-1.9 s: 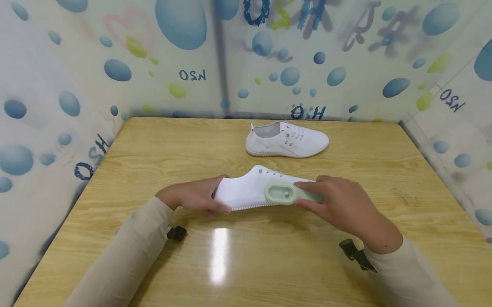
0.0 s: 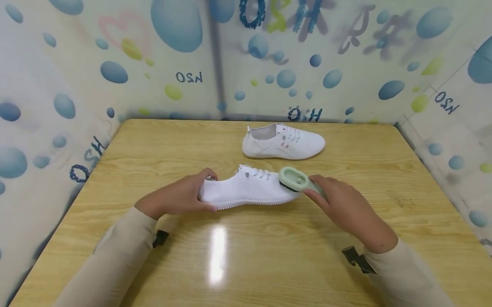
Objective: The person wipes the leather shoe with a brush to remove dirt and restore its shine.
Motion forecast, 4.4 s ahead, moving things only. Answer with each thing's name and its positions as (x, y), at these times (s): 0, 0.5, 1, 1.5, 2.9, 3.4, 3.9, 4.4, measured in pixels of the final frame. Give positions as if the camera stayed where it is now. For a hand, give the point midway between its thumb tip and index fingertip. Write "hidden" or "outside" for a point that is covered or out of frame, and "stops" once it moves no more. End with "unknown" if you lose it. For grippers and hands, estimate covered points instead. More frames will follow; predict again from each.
white leather shoe: (250, 188) (254, 203) (253, 204) (253, 204) stops
light green shoe brush: (301, 182) (294, 191) (301, 202) (297, 196) (299, 198) (296, 209) (306, 199) (305, 195)
left hand: (214, 196) (215, 203) (214, 207) stops
right hand: (302, 184) (295, 195) (300, 204) (297, 199) (296, 203) (295, 211) (303, 203) (301, 199)

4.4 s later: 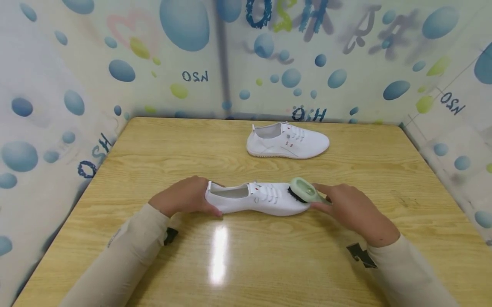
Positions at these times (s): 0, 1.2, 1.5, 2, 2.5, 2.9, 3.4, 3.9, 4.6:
light green shoe brush: (310, 194) (313, 202) (303, 201) (313, 198) (303, 196) (308, 202) (300, 197) (305, 202) (303, 189)

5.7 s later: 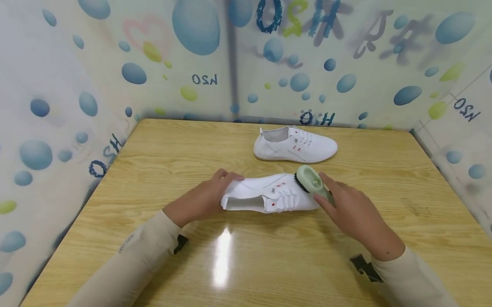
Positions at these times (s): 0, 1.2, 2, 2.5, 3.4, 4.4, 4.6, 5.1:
white leather shoe: (271, 194) (275, 201) (272, 205) stops
light green shoe brush: (314, 184) (317, 181) (309, 194) (295, 195) (266, 196) (261, 204) (257, 204) (293, 201)
right hand: (314, 186) (316, 183) (307, 196) (292, 196) (264, 197) (259, 203) (255, 204) (292, 202)

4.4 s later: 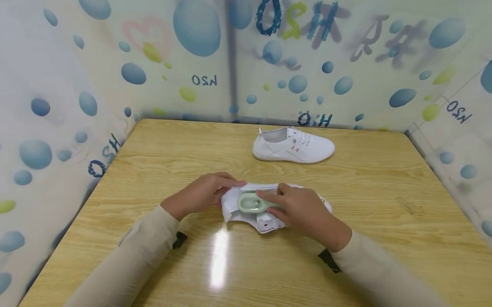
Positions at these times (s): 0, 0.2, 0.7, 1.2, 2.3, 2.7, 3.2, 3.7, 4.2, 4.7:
white leather shoe: (271, 207) (270, 208) (270, 206) (272, 205) (274, 202) (272, 204) (270, 205) (271, 206) (271, 204) (238, 178)
light green shoe brush: (261, 203) (257, 203) (292, 200) (292, 196) (318, 198) (296, 195) (258, 200) (267, 199) (304, 193) (333, 181)
left hand: (234, 189) (233, 189) (234, 189) (235, 188) (234, 187) (234, 188) (234, 187) (234, 187) (234, 187) (200, 173)
right hand: (259, 203) (255, 203) (292, 201) (291, 198) (317, 200) (295, 197) (257, 200) (267, 200) (308, 200) (337, 191)

